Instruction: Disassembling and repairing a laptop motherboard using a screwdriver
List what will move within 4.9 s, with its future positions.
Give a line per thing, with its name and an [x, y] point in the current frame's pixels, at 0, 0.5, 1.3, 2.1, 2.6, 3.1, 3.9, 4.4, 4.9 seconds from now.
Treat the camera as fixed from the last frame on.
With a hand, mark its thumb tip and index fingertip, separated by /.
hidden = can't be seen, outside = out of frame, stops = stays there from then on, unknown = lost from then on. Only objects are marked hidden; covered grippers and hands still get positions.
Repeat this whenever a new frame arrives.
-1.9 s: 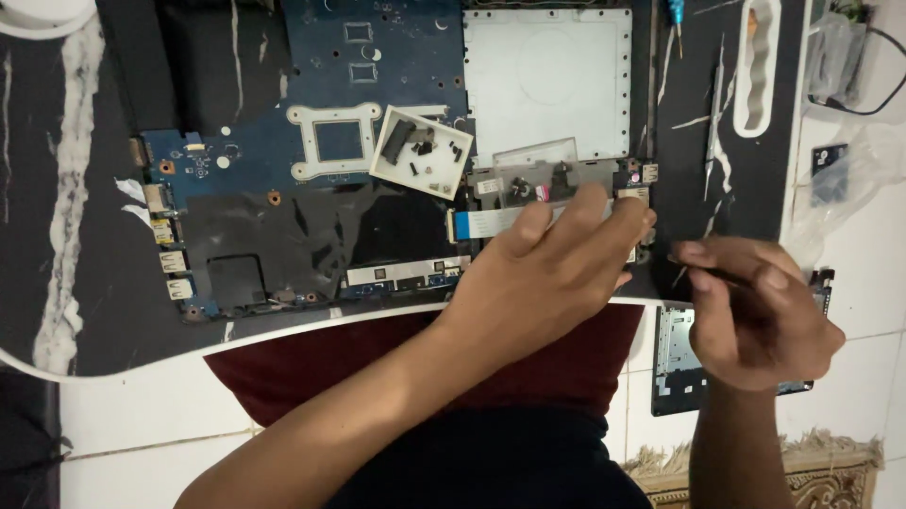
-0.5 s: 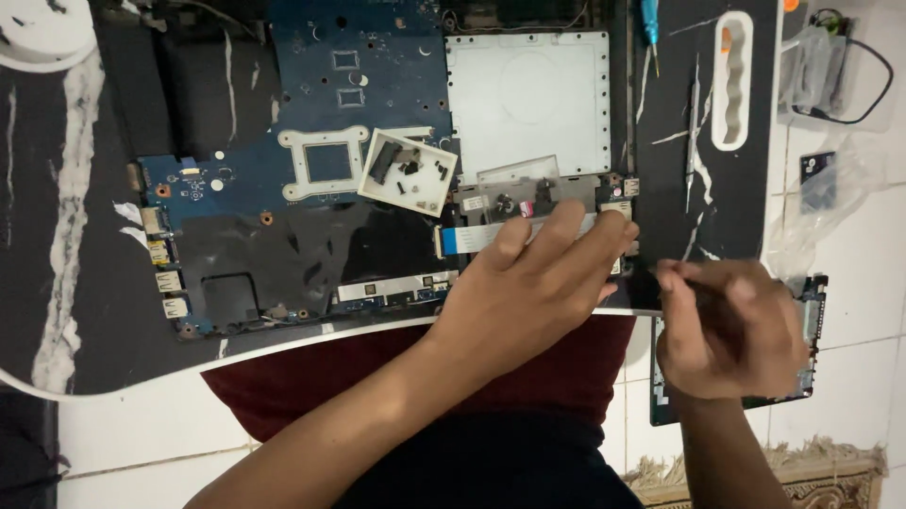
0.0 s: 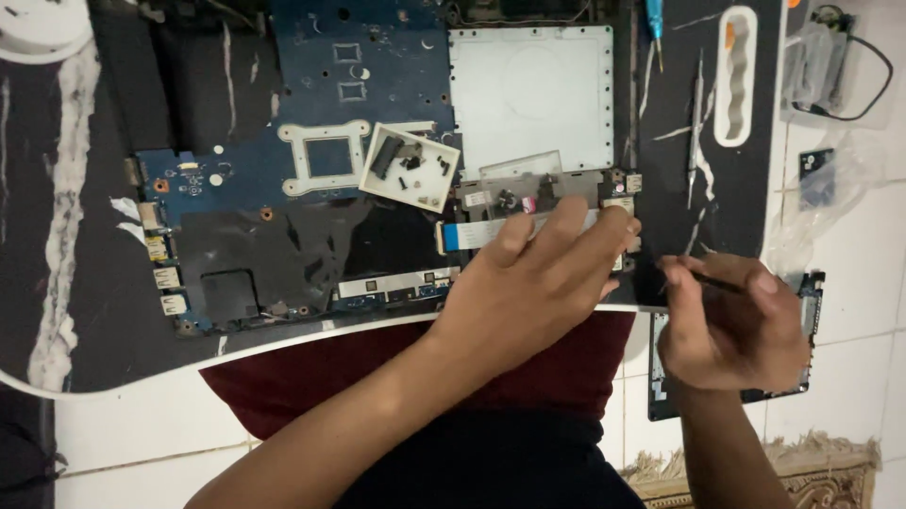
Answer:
thin black screwdriver: [712, 281] [688, 289] [679, 273] [677, 293] [695, 291] [779, 199] [702, 253] [710, 226] [707, 221]
opened laptop with blue motherboard: [379, 167] [379, 167] [379, 167] [379, 167] [379, 167] [379, 167] [379, 167] [395, 162] [396, 156]
left hand: [625, 250]/[602, 235] [622, 244]/[596, 242] [617, 248]/[611, 228] [618, 248]/[623, 225] [621, 252]/[623, 225] [566, 318]/[564, 268] [190, 207]/[167, 186] [195, 192]/[177, 174] [189, 192]/[167, 173]
right hand: [683, 269]/[762, 274] [668, 280]/[728, 284] [670, 280]/[757, 278] [657, 307]/[711, 297] [671, 308]/[729, 280] [788, 179]/[881, 145] [753, 262]/[706, 245] [635, 253]/[643, 224] [635, 258]/[644, 228]

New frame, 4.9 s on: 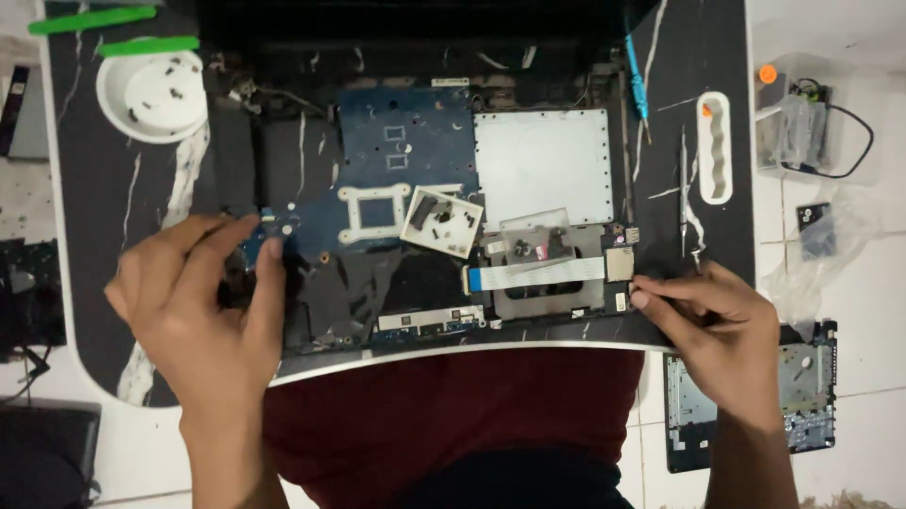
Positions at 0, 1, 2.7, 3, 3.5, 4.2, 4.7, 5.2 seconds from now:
thin black screwdriver: [697, 266] [674, 160] hidden hidden [684, 81] [859, 9] hidden hidden
clear plastic parts box: [535, 238] [572, 217] [688, 108] [574, 153] [588, 131] [741, 26] outside [705, 9]
small white screw box: [442, 222] [442, 222] [442, 222] [435, 215] [448, 157] [654, 81] [700, 50] [685, 49]
left hand: [271, 238]/[255, 222] [271, 250]/[256, 230] [396, 245]/[369, 170] [408, 233]/[393, 176] [444, 194]/[427, 111] [639, 112]/[647, 42] [620, 66]/[679, 5] [627, 117]/[626, 60]
right hand: [636, 298]/[642, 272] [599, 254]/[611, 180] [679, 157]/[671, 117] [601, 186]/[612, 110] [611, 170]/[629, 97] [738, 60]/[784, 16] [709, 45]/outside [688, 139]/[706, 103]

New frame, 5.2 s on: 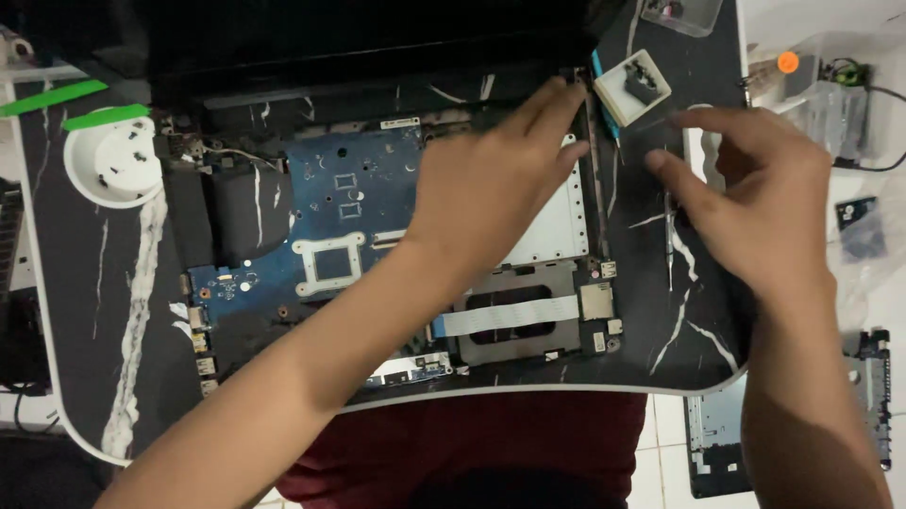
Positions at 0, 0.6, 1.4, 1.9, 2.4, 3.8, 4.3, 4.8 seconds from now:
thin black screwdriver: hidden [720, 58] [718, 114] [687, 258] [653, 410] [704, 313] [660, 194] [563, 152]
left hand: [583, 145]/[572, 86] [222, 214]/[192, 182] [189, 261]/[175, 238] [263, 348]/[149, 286] [214, 337]/[137, 285] [236, 349]/[165, 312] [219, 335]/[163, 301] [211, 329]/[168, 301]
right hand: [661, 158]/[679, 118] [658, 105]/[661, 91] [640, 158]/[651, 154] [546, 385]/[545, 343] [565, 390]/[587, 380] [683, 356]/[711, 424] [567, 244]/[577, 214] [521, 196]/[523, 177]

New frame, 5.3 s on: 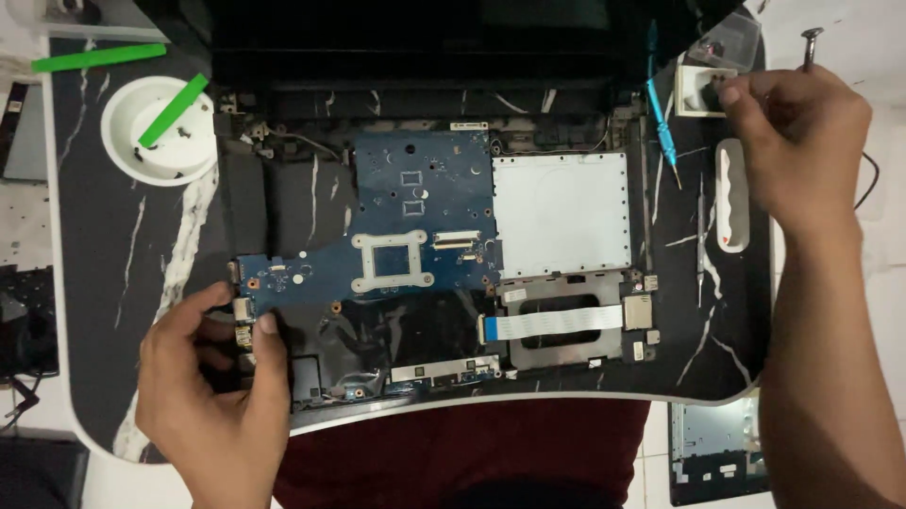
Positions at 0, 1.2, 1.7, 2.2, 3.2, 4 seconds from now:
thin black screwdriver: [810, 54] hidden hidden hidden hidden [528, 197]
left hand: [259, 317]/[221, 290] [364, 289]/[311, 234] [358, 284]/[311, 237] [290, 269]/[277, 236] [256, 272]/[270, 240] [277, 289]/[272, 263]

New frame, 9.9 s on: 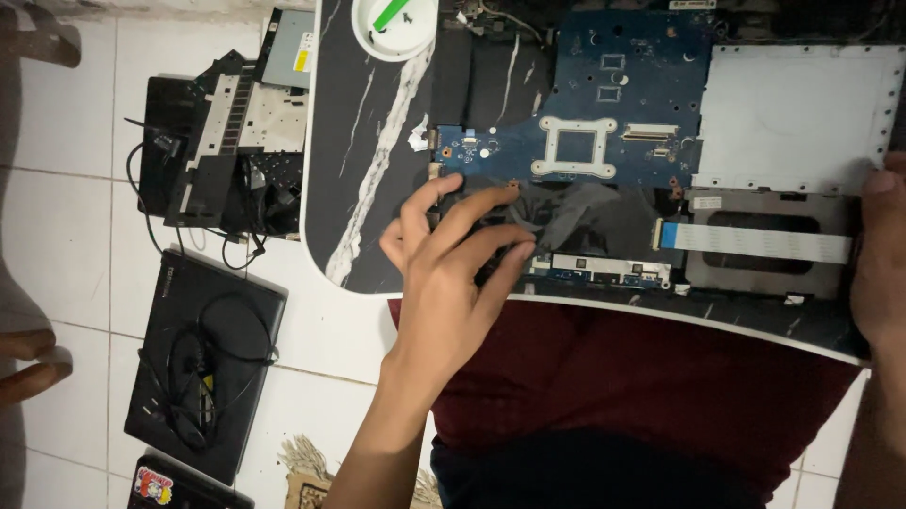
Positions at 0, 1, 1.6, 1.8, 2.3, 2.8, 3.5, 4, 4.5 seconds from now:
thin black screwdriver: hidden hidden [826, 330] [782, 370] [752, 301] outside outside stops
left hand: [524, 240]/[530, 237] [586, 294]/[588, 267] [603, 284]/[594, 276] [608, 279]/[600, 276] [617, 268]/[616, 288] [637, 286]/[639, 289] [629, 280]/[620, 276] [620, 267]/[636, 185] [585, 217]/[549, 128]
right hand: [881, 177]/[874, 160] [892, 171]/[884, 164] [746, 344]/[725, 316] [815, 338]/[792, 299] [733, 297]/[745, 289] outside outside outside outside

